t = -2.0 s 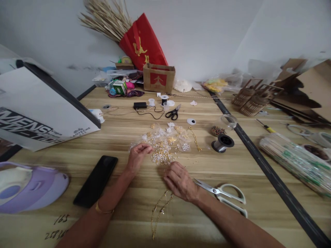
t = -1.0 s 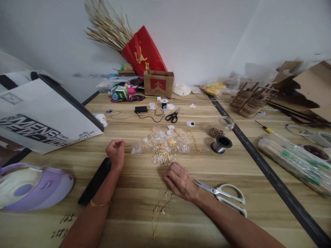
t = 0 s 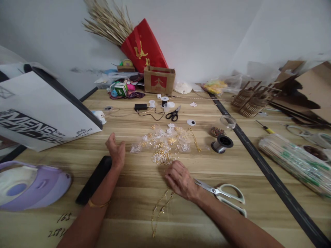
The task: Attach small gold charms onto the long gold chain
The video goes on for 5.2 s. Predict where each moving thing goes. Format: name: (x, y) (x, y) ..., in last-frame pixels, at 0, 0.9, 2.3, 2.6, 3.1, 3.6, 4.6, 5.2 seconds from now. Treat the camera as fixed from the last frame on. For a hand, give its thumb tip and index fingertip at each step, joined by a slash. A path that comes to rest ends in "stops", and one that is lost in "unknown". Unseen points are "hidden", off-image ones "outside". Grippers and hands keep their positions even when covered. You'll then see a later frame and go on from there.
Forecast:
left hand: (123, 141)/(116, 133) (151, 161)/(154, 165) (158, 161)/(160, 163) (160, 160)/(163, 159) (163, 162)/(170, 156) (162, 161)/(167, 158) (161, 161)/(167, 159) (159, 159)/(161, 159)
right hand: (167, 177)/(166, 178) (173, 166)/(171, 168) (172, 166)/(171, 168) (169, 171)/(168, 173) stops

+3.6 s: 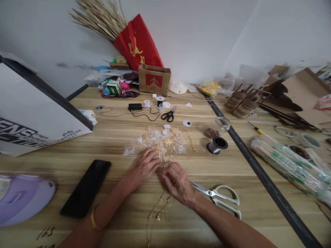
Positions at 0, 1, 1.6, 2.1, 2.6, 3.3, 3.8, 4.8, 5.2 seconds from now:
left hand: (158, 164)/(162, 162) (157, 165)/(163, 162) (155, 162)/(157, 162) (152, 161)/(158, 159) (155, 160)/(156, 161) (154, 160)/(154, 163) (154, 162)/(154, 164) (157, 165)/(156, 164) (160, 168)/(158, 167)

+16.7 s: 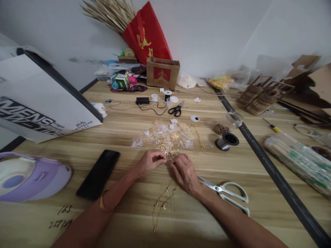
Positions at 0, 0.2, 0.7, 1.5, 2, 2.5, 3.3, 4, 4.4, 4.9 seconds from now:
left hand: (166, 160)/(166, 162) (162, 153)/(162, 155) (159, 152)/(159, 153) (161, 157)/(161, 160) (161, 155)/(160, 158) (161, 156)/(162, 158) (162, 157)/(162, 159) (165, 162)/(164, 160) (167, 165)/(165, 162) (168, 166)/(166, 164)

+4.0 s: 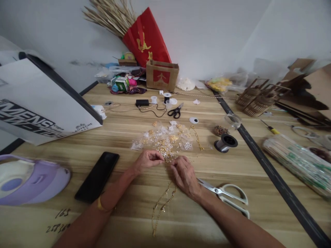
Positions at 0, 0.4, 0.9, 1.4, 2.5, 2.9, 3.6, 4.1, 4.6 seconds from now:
small gold charm: (164, 161) (166, 164) (167, 165) (167, 165) stops
left hand: (164, 164)/(163, 162) (166, 167)/(165, 164) (168, 168)/(166, 166) (167, 168)/(166, 166) (167, 168)/(166, 167) (169, 169)/(167, 167) stops

